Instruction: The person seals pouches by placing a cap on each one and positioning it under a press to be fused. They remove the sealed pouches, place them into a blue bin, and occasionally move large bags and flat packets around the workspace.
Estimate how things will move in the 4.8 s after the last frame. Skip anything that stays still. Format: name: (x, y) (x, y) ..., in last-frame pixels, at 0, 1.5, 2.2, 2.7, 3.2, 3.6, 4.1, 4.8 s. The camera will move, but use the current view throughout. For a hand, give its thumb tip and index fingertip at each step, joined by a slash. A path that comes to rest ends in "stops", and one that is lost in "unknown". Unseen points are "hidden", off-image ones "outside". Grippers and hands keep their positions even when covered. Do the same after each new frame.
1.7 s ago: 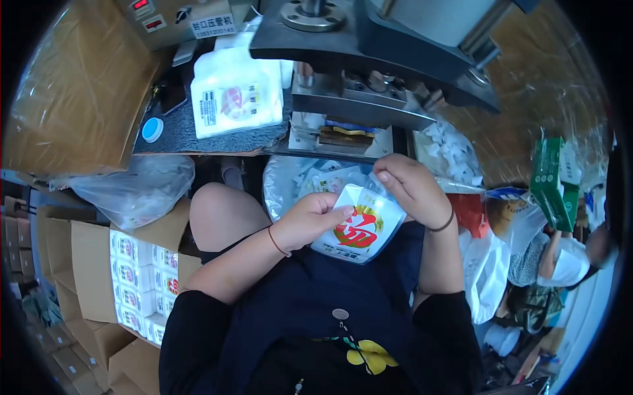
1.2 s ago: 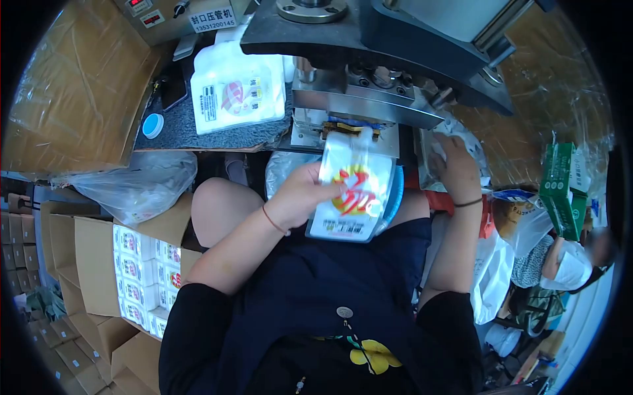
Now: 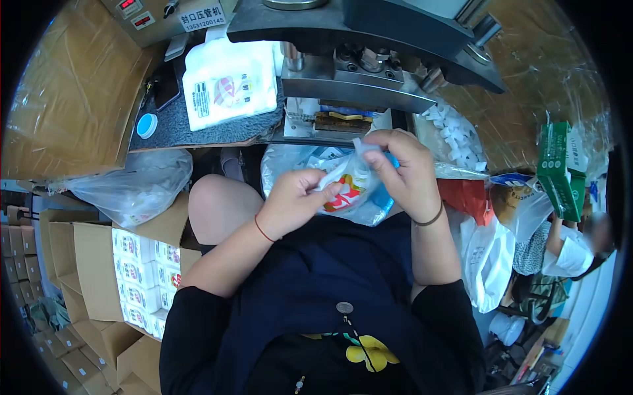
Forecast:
white printed pouch: (346, 184) (345, 166) (331, 125) (331, 125) hidden hidden hidden hidden
white printed pouch: (230, 91) (230, 91) (342, 160) (350, 240) (350, 199) (370, 212) (342, 167) (359, 183)
white printed pouch: hidden hidden (231, 89) (231, 89) (231, 89) (231, 89) (231, 89) (326, 169)
white plastic spout cap: hidden hidden hidden hidden hidden hidden (434, 138) (371, 140)
left hand: (339, 186)/(340, 188) (340, 161)/(347, 152) (320, 150)/(315, 148) (335, 268)/(357, 253) (348, 207)/(339, 203) (363, 217)/(371, 216) (326, 148)/(323, 134) (314, 180)/(314, 175)
right hand: (376, 151)/(376, 143) (438, 143)/(441, 131) (436, 137)/(443, 131) (452, 151)/(453, 145) (395, 181)/(396, 177) (408, 157)/(405, 146) (431, 142)/(439, 131) (365, 150)/(368, 139)

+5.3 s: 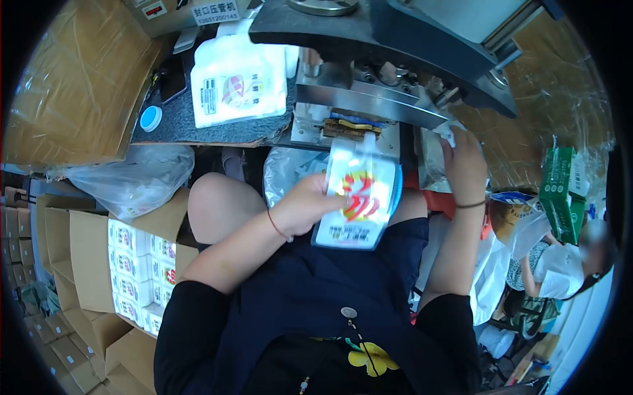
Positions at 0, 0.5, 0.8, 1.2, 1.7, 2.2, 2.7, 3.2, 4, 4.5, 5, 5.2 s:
white printed pouch: (356, 196) (348, 176) (348, 176) hidden hidden hidden hidden hidden hidden hidden hidden hidden
white printed pouch: (239, 88) (236, 87) (259, 137) (351, 195) (372, 228) (348, 177) (348, 177) hidden hidden hidden hidden hidden
white printed pouch: hidden hidden hidden (241, 94) (241, 94) (241, 94) (270, 132) (359, 215) (348, 175) (348, 175) hidden hidden
white printed pouch: hidden hidden hidden hidden hidden hidden (238, 87) (238, 87) (235, 86) (336, 180) (353, 191) (348, 176)
white plastic spout cap: hidden hidden hidden (380, 165) (396, 192) hidden hidden hidden hidden hidden hidden hidden
white plastic spout cap: hidden hidden hidden hidden hidden (414, 172) (401, 173) (385, 176) hidden hidden hidden hidden
white plastic spout cap: hidden hidden hidden hidden hidden hidden hidden hidden hidden (384, 148) (366, 139) hidden
left hand: (351, 202)/(361, 190) (263, 114)/(251, 85) (253, 151)/(255, 138) (338, 199)/(331, 195) (365, 220)/(373, 220) (347, 170)/(354, 161) (254, 144)/(259, 135) (355, 207)/(361, 210) (263, 121)/(256, 93) (328, 188)/(326, 186) (348, 193)/(355, 183) (339, 162)/(341, 151)
right hand: (447, 141)/(453, 126) (442, 152)/(441, 142) (449, 149)/(450, 135) (391, 167)/(389, 163) (403, 184)/(406, 172) (403, 179)/(415, 159) (388, 178)/(391, 162) (383, 173)/(384, 166) (442, 158)/(443, 145) (376, 160)/(382, 148) (439, 152)/(441, 136) (439, 152)/(438, 139)

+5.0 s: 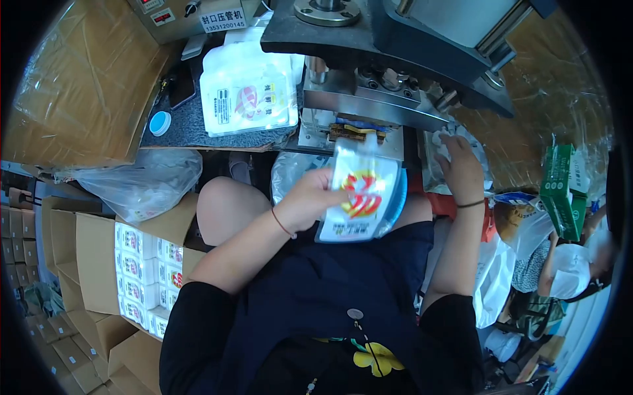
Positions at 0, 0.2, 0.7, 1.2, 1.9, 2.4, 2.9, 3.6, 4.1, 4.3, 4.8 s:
white printed pouch: (358, 194) (354, 179) (354, 179) hidden hidden hidden hidden hidden hidden hidden hidden
white printed pouch: (248, 98) (248, 98) (255, 146) (372, 198) (378, 221) (376, 209) (364, 186) (364, 186) hidden hidden hidden
white printed pouch: hidden hidden (249, 96) (249, 96) (249, 96) (249, 96) (249, 96) (346, 185) (373, 221) (365, 204) (362, 190)
white plastic spout cap: hidden hidden (455, 159) (393, 164) (415, 166) (391, 168) hidden hidden hidden hidden hidden
white plastic spout cap: hidden hidden hidden hidden hidden hidden hidden hidden (394, 186) (375, 155) hidden
left hand: (353, 195)/(361, 186) (345, 166)/(346, 155) (261, 156)/(260, 134) (351, 205)/(351, 203) (373, 222)/(374, 220) (366, 225)/(376, 219) (291, 120)/(276, 106) (324, 197)/(327, 191) (364, 222)/(371, 221) (359, 216)/(367, 206) (275, 122)/(266, 98)
right hand: (442, 154)/(443, 138) (441, 155)/(440, 142) (453, 160)/(457, 148) (390, 170)/(398, 162) (409, 171)/(413, 168) (432, 153)/(435, 136) (440, 154)/(443, 141) (406, 176)/(400, 164) (397, 179)/(399, 177) (439, 150)/(442, 139) (450, 154)/(453, 140)

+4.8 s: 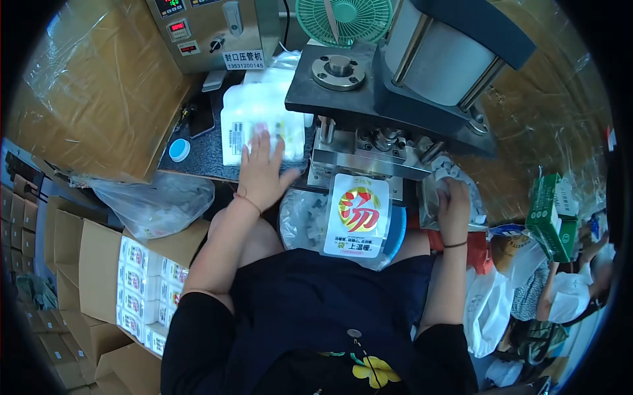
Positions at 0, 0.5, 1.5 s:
white printed pouch: (262, 130) (348, 215) (355, 217)
left hand: (288, 163)/(281, 140) (331, 222)/(332, 219) (284, 176)/(282, 148)
right hand: (444, 193)/(447, 180) (375, 207)/(378, 196) (444, 191)/(449, 183)

